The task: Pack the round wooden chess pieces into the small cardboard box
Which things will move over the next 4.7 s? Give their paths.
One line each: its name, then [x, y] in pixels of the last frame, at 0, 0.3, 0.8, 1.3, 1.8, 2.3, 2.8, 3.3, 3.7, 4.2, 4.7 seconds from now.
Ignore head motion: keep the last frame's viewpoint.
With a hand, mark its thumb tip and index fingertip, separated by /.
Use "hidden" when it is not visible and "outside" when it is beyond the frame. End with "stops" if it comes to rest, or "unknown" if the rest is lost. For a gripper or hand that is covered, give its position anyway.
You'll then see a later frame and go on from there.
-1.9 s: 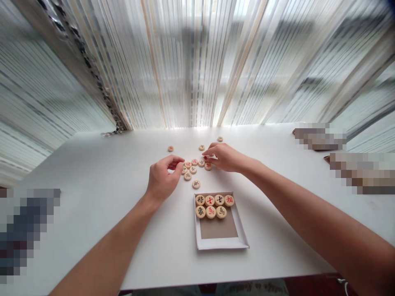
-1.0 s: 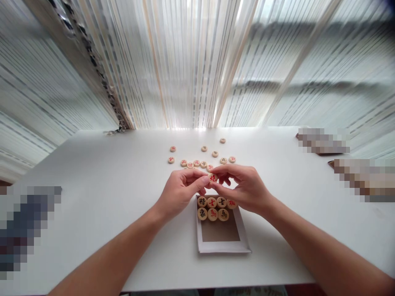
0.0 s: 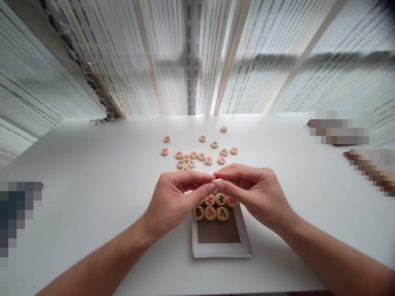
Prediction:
round wooden chess piece with red 炮 character: [215, 182] [215, 182] [214, 179] [215, 178] [219, 185] [218, 185] [222, 187] [222, 188] [217, 185] [218, 179] [216, 178]
left hand: [221, 192]/[218, 179] [223, 191]/[219, 181] [218, 180]/[217, 177] [223, 188]/[217, 173] [220, 193]/[220, 183] [222, 198]/[219, 181] [221, 197]/[224, 184] [221, 203]/[222, 188] [221, 202]/[220, 183] [213, 189]/[222, 178] [221, 191]/[216, 172]
right hand: [212, 192]/[214, 180] [213, 187]/[210, 178] [217, 180]/[210, 170] [215, 185]/[210, 170] [211, 201]/[210, 178] [217, 184]/[210, 175] [214, 209]/[219, 186] [216, 208]/[220, 187] [218, 196]/[219, 183] [219, 190]/[220, 180] [217, 194]/[212, 167]

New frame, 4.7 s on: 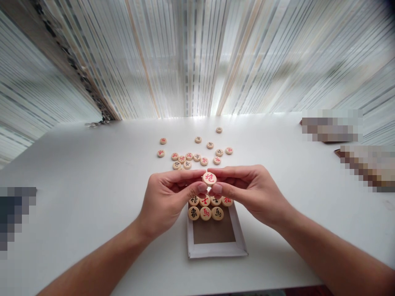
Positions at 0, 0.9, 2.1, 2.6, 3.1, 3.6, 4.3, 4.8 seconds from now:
round wooden chess piece with red 炮 character: [209, 178] [210, 181] [213, 186] [216, 189] [216, 190] [215, 186] [217, 188] [213, 186]
left hand: [214, 191]/[210, 173] [213, 193]/[213, 178] [211, 193]/[216, 182] [215, 201]/[221, 182] [216, 203]/[224, 183] [215, 194]/[218, 178] [216, 195]/[222, 184] [217, 201]/[214, 186]
right hand: [210, 195]/[205, 168] [207, 190]/[206, 187] [209, 189]/[215, 196] [210, 201]/[214, 194] [210, 196]/[216, 196] [212, 206]/[212, 191] [211, 201]/[212, 194] [208, 210]/[211, 191]

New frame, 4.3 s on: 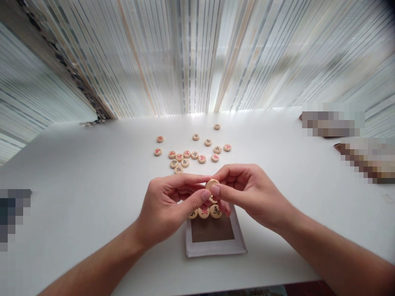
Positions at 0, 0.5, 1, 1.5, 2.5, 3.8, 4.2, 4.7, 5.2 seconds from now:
round wooden chess piece with red 炮 character: [213, 187] [209, 184] [208, 184] [207, 185] [231, 217] [227, 212] stops
round wooden chess piece with red 炮 character: [227, 148] [227, 148] [227, 148] [227, 148] [227, 148] [227, 148] [227, 148] [230, 153] [208, 172]
left hand: [213, 193]/[218, 182] [214, 199]/[211, 184] [204, 189]/[207, 186] [211, 190]/[203, 179] [204, 183]/[205, 179] [202, 182]/[203, 178] [186, 165]/[187, 165] [191, 177]/[196, 177] [200, 182]/[204, 184]
right hand: [207, 199]/[209, 192] [204, 209]/[207, 190] [203, 197]/[201, 181] [208, 192]/[203, 187] [235, 219]/[226, 219] [235, 206]/[232, 207] [236, 139]/[229, 134] [229, 157]/[228, 156] [209, 178]/[210, 169]

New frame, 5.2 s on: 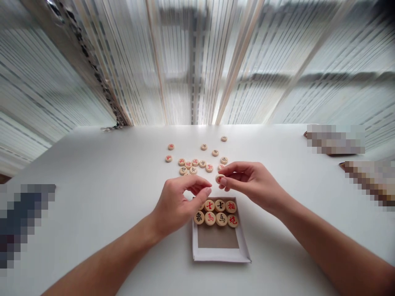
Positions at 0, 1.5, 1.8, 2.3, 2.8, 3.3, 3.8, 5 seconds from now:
round wooden chess piece with red 炮 character: [220, 179] [214, 185] [213, 183] [215, 184] [220, 189] [218, 185] [224, 188] [218, 186]
left hand: [209, 189]/[212, 191] [218, 189]/[220, 181] [220, 189]/[217, 178] [222, 195]/[217, 180] [219, 199]/[222, 189] [223, 200]/[220, 183] [223, 199]/[224, 184] [221, 200]/[217, 185]
right hand: [217, 186]/[217, 177] [218, 187]/[212, 182] [217, 188]/[211, 174] [216, 195]/[209, 173] [214, 199]/[217, 191] [216, 188]/[210, 180] [213, 205]/[218, 190] [216, 201]/[217, 187]

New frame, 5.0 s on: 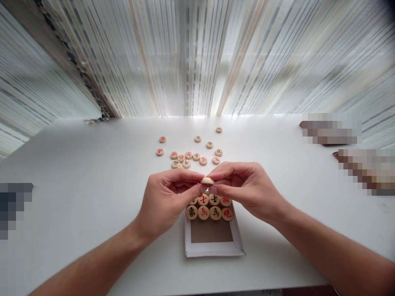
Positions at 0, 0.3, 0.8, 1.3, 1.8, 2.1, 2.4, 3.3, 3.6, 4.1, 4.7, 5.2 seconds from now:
left hand: [215, 194]/[210, 179] [211, 190]/[208, 178] [213, 190]/[207, 172] [216, 188]/[213, 171] [214, 190]/[208, 172] [212, 190]/[207, 173] [212, 191]/[207, 172] [207, 188]/[208, 179] [211, 192]/[211, 180] [212, 186]/[218, 175] [217, 194]/[216, 178] [210, 182]/[211, 175]
right hand: [208, 197]/[210, 181] [208, 195]/[210, 180] [210, 185]/[203, 166] [214, 176]/[204, 171] [210, 184]/[201, 166] [211, 182]/[206, 170] [211, 187]/[207, 169] [209, 196]/[209, 173] [208, 196]/[208, 178] [208, 182]/[206, 179] [207, 195]/[210, 182] [209, 182]/[204, 171]

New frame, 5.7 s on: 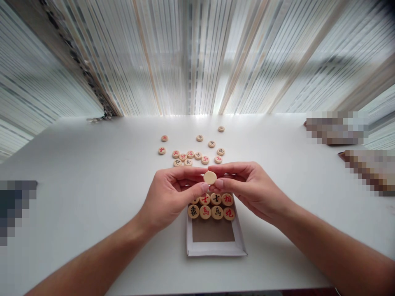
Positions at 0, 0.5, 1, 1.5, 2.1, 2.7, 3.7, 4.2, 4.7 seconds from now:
round wooden chess piece with red 炮 character: [210, 178] [210, 178] [209, 180] [212, 184] [229, 194] [230, 212] stops
left hand: [217, 192]/[211, 171] [210, 186]/[211, 176] [215, 182]/[216, 175] [213, 187]/[210, 176] [203, 178]/[207, 175] [203, 178]/[207, 173] [184, 160]/[187, 168] [168, 151]/[173, 150] [173, 154]/[178, 156]
right hand: [211, 184]/[205, 165] [211, 182]/[204, 174] [207, 182]/[206, 187] [213, 189]/[208, 186] [232, 198]/[232, 200] [236, 216]/[229, 216] [231, 154]/[231, 153] [230, 151]/[228, 153] [228, 153]/[225, 157]

